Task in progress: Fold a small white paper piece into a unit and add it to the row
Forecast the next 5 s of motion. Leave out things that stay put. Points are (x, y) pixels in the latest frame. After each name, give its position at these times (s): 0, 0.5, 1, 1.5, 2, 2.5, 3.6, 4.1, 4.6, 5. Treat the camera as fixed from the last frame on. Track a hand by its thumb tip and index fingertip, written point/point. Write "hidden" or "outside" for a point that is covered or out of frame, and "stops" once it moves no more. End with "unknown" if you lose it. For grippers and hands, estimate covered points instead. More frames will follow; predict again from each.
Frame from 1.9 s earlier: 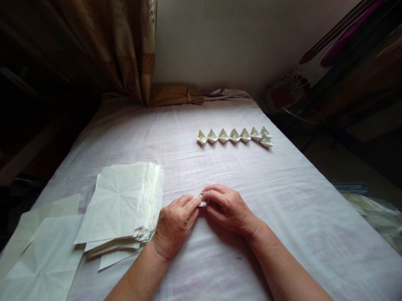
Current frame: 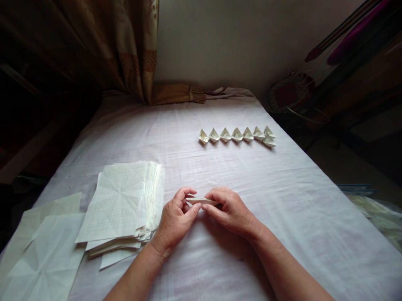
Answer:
left hand: (198, 204)/(194, 195) (199, 201)/(194, 195) (194, 196)/(196, 194) (189, 195)/(191, 189) (199, 195)/(192, 190) (200, 201)/(200, 203) (197, 199)/(192, 191) (198, 200)/(191, 192) (197, 201)/(191, 192) (194, 202)/(190, 193)
right hand: (204, 206)/(209, 210) (205, 202)/(204, 202) (208, 195)/(206, 187) (210, 191)/(207, 188) (205, 194)/(204, 184) (205, 199)/(202, 185) (204, 199)/(203, 191) (204, 200)/(202, 193) stops

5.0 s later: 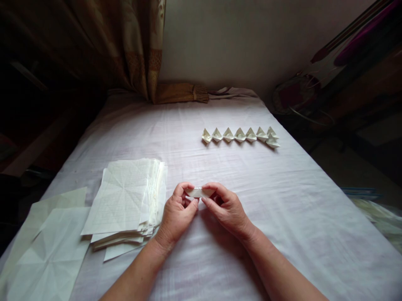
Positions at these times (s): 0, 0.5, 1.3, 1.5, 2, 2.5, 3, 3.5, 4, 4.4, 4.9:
small folded white paper unit: (199, 192) (200, 190) (201, 197) (201, 198) (202, 200) (203, 195) (203, 195) (202, 196) (201, 195) (199, 195) (254, 151)
left hand: (196, 199)/(192, 191) (197, 192)/(197, 190) (200, 198)/(201, 203) (198, 199)/(196, 210) (197, 203)/(192, 214) (195, 194)/(196, 190) (196, 195)/(198, 191) (195, 196)/(199, 192) (194, 194)/(198, 192) (192, 189)/(195, 193) (195, 193)/(195, 190)
right hand: (204, 199)/(202, 190) (213, 195)/(205, 196) (205, 196)/(203, 199) (206, 197)/(204, 201) (210, 198)/(208, 202) (212, 190)/(210, 193) (212, 193)/(210, 200) (211, 194)/(208, 200) (209, 193)/(206, 198) (213, 198)/(207, 199) (258, 160)/(255, 158)

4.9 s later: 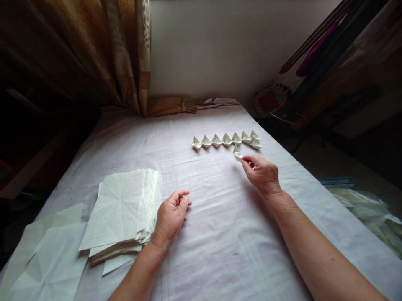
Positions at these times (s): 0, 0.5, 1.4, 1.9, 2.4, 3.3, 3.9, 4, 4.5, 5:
small folded white paper unit: (238, 154) (246, 147) stops
white square paper sheet: (118, 208) (118, 208) (118, 208) (118, 208) (118, 208) (125, 204) (119, 216) (140, 205) (193, 206) (199, 206)
left hand: (189, 197)/(189, 195) (189, 199)/(190, 197) (189, 199)/(189, 198) (188, 201)/(191, 198) (183, 211)/(189, 204) (140, 228)/(132, 210) (138, 223)/(141, 219) (158, 223)/(161, 219) (211, 233)/(213, 224) (178, 239)/(194, 227)
right hand: (243, 162)/(240, 160) (252, 151)/(250, 150) (254, 153)/(254, 148) (233, 176)/(231, 176) (215, 188)/(212, 187) (215, 189)/(212, 189) (214, 190)/(212, 189) (214, 192)/(210, 185) (216, 220)/(206, 220) (221, 219)/(216, 222)

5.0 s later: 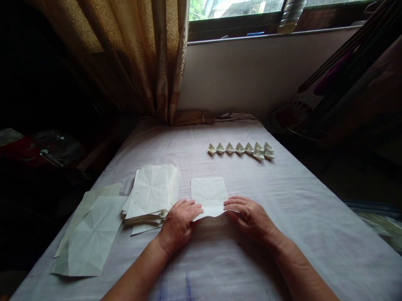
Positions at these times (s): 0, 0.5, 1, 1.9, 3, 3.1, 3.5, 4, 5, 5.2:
white square paper sheet: (210, 196) (212, 206) (211, 201) stops
left hand: (189, 221)/(204, 214) (197, 208)/(198, 194) (221, 227)/(221, 208) (221, 230)/(218, 204) (220, 228)/(218, 204) stops
right hand: (228, 210)/(224, 213) (229, 207)/(238, 220) (226, 204)/(230, 215) (227, 199)/(230, 206) (227, 198)/(229, 206) (227, 197)/(230, 205) (227, 198)/(229, 205) (227, 198)/(229, 204) (221, 209)/(226, 206) (222, 212)/(228, 207)

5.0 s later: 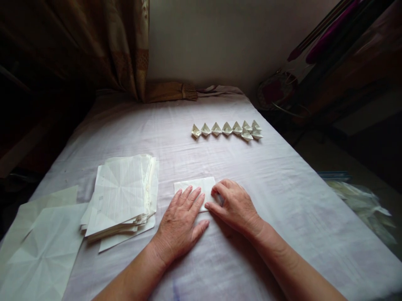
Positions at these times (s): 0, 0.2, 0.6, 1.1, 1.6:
left hand: (207, 220)/(205, 195) (206, 221)/(204, 196) (205, 220)/(205, 195) (204, 225)/(210, 203) (201, 232)/(208, 209)
right hand: (209, 201)/(214, 197) (210, 204)/(216, 198) (222, 204)/(226, 199) (219, 213)/(209, 204) (220, 213)/(210, 205)

